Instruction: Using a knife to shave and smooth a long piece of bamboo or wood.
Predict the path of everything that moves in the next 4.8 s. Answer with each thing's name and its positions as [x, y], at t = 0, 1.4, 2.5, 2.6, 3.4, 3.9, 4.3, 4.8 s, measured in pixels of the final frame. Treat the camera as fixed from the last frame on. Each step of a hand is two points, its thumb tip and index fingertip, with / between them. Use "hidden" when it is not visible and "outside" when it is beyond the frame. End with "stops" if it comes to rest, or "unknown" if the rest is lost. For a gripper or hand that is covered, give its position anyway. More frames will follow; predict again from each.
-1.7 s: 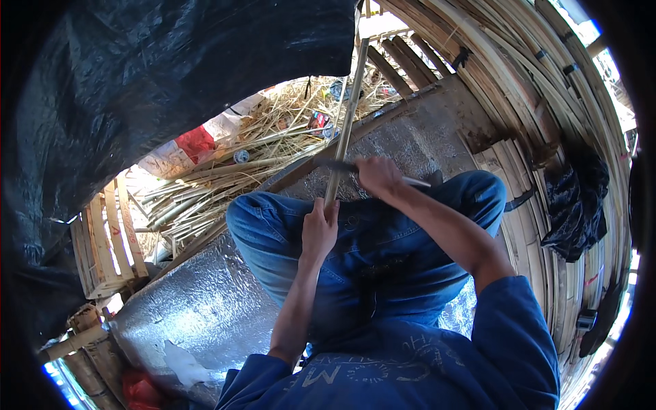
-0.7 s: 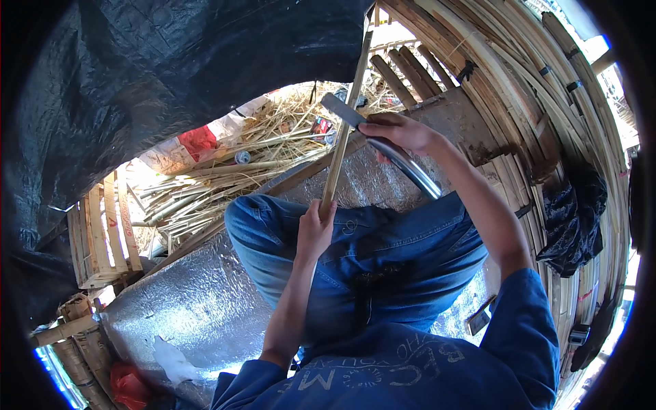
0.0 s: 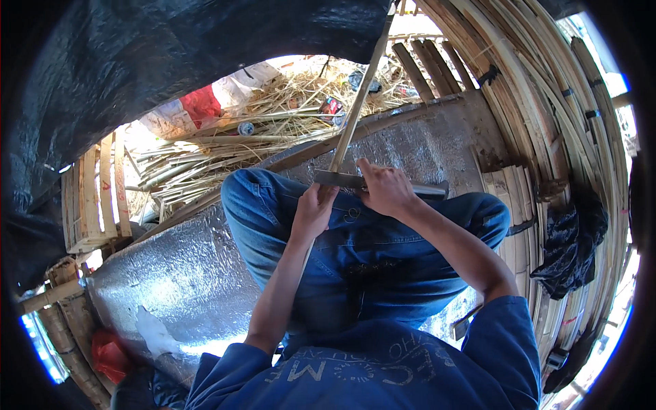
long bamboo strip: [339, 154] [333, 174] [339, 156] [336, 161] [327, 159] [329, 154] [336, 170] [359, 154]
broad knife with metal handle: [371, 184] [375, 165] [380, 138] [380, 136] [368, 147] [382, 203] [370, 230] [394, 176]
left hand: [338, 185]/[332, 194] [335, 189]/[324, 199] [319, 245]/[310, 254] [323, 230]/[304, 231] [329, 177]/[321, 184] [319, 207]/[314, 209] [324, 229]/[319, 218] [343, 224]/[342, 227]
right hand: [359, 185]/[359, 165] [367, 162]/[370, 162] [367, 139]/[377, 133] [367, 138]/[377, 133] [359, 150]/[364, 141] [374, 211]/[386, 202] [361, 233]/[368, 223] [388, 178]/[391, 173]

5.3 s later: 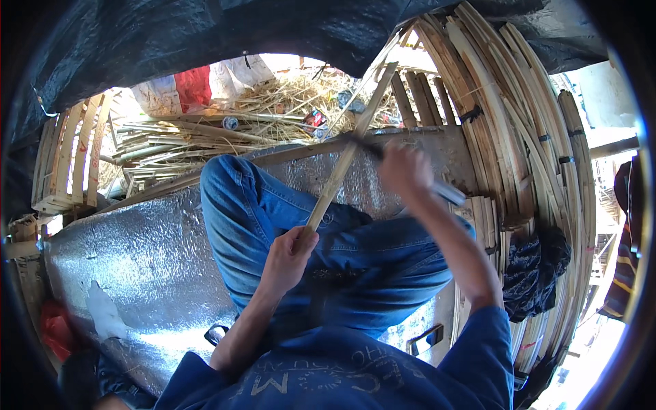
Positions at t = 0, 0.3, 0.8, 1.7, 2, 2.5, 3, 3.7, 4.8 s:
long bamboo strip: [338, 174] [332, 158] [276, 197] [295, 191] [300, 187] [301, 186] [303, 183] [299, 180] [292, 169]
broad knife with metal handle: [398, 164] [361, 208] [342, 168] [341, 164] [343, 168] [343, 168] [342, 168] [335, 168] [315, 194]
left hand: [315, 236]/[313, 240] [304, 232]/[302, 234] [267, 226]/[258, 228] [280, 221]/[277, 216] [272, 206]/[274, 202] [271, 211]/[269, 207] [279, 145]/[277, 143] [274, 132]/[276, 130] [288, 193]/[284, 196]
right hand: [385, 167]/[393, 164] [354, 213]/[361, 203] [329, 169]/[337, 161] [318, 155]/[323, 165] [321, 155]/[329, 168] [321, 155]/[331, 168] [319, 157]/[328, 169] [312, 161]/[316, 170] [306, 200]/[311, 191]

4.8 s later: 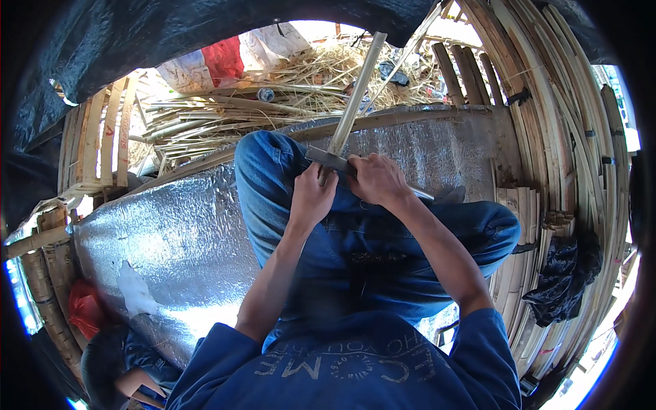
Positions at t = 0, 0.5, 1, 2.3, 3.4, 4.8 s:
long bamboo strip: [337, 143] [335, 144] [333, 141] [332, 140] [339, 138] [396, 226]
broad knife with metal handle: [361, 171] [359, 170] [356, 172] [355, 170] [432, 133] [461, 278]
left hand: [332, 170]/[328, 172] [333, 166]/[326, 179] [327, 161]/[324, 181] [324, 159]/[320, 181] [310, 193]/[295, 189] [383, 237]/[369, 221]
right hand: [351, 178]/[357, 168] [351, 172]/[355, 169] [340, 176]/[349, 166] [341, 172]/[347, 168] [428, 106]/[414, 104] [466, 286]/[466, 266]

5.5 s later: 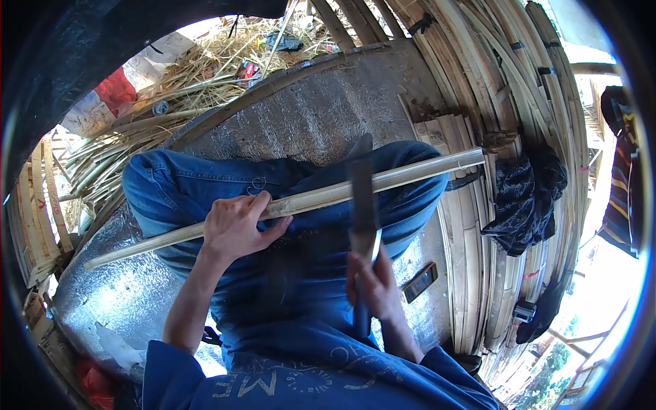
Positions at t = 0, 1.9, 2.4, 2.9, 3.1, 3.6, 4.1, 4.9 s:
long bamboo strip: [292, 204] [286, 206] [285, 205] [279, 206] [285, 206] [279, 209] [278, 211] [307, 200]
broad knife with metal handle: [364, 241] [372, 245] [373, 248] [347, 242] [321, 254] [371, 237] [353, 240] [408, 232]
left hand: [283, 215]/[262, 208] [266, 223]/[261, 209] [273, 220]/[262, 209] [272, 219]/[261, 209] [270, 220]/[263, 207] [269, 219]/[261, 207] [214, 249]/[198, 223] [238, 232]/[229, 212]
right hand: [354, 252]/[353, 245] [364, 252]/[362, 251] [355, 254]/[354, 252] [342, 255]/[343, 248] [327, 265]/[326, 256] [344, 247]/[343, 247] [344, 258]/[345, 251] [384, 239]/[376, 245]

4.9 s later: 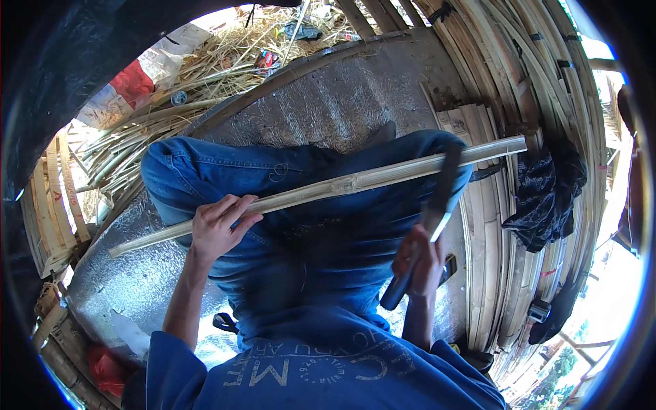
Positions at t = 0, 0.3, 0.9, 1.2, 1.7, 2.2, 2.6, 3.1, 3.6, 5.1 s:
long bamboo strip: [333, 188] [333, 187] [328, 189] [335, 195] [337, 186] [336, 190] [336, 198] [340, 192] [337, 194] [335, 204]
broad knife with metal handle: [432, 223] [435, 224] [353, 237] [379, 237] [435, 236] [341, 257] [387, 242] [419, 239] [397, 245] [375, 243]
right hand: [408, 230]/[400, 235] [411, 235]/[403, 236] [352, 259]/[349, 241] [375, 244]/[375, 238] [397, 246]/[395, 237] [348, 270]/[342, 252] [382, 248]/[380, 241] [391, 248]/[391, 239] [391, 255]/[385, 251] [376, 259]/[376, 237]

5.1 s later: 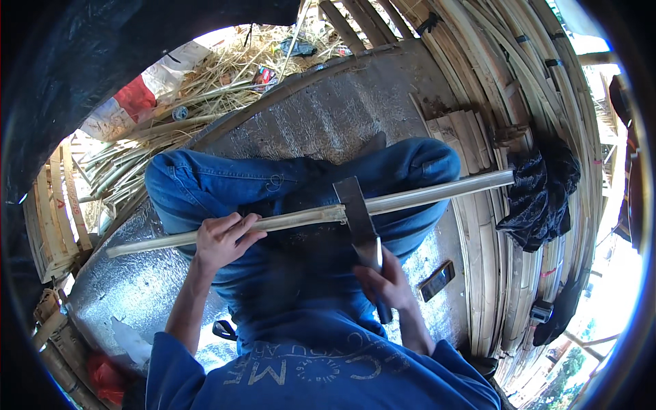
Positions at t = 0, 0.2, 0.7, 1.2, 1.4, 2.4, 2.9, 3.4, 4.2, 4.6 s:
long bamboo strip: [326, 213] [326, 206] [325, 206] [325, 207] [321, 190] [322, 195] [317, 201] [325, 202] stops
broad knife with metal handle: [367, 249] [444, 241] [437, 251] [357, 245] [420, 241] [358, 234] [347, 239] [361, 239] [358, 239] [436, 238]
left hand: [265, 228]/[256, 211] [264, 229]/[256, 212] [267, 229]/[258, 210] [270, 225]/[260, 208] [268, 223]/[257, 204] [278, 216]/[266, 200] [282, 221]/[268, 206] [291, 223]/[275, 208] stops
right hand: [368, 264]/[368, 243] [409, 254]/[404, 246] [407, 254]/[410, 236] [370, 264]/[372, 250] [400, 268]/[402, 247] [346, 257]/[350, 243] [335, 257]/[337, 242] [347, 261]/[350, 252] [347, 270]/[351, 263] [406, 267]/[410, 252]

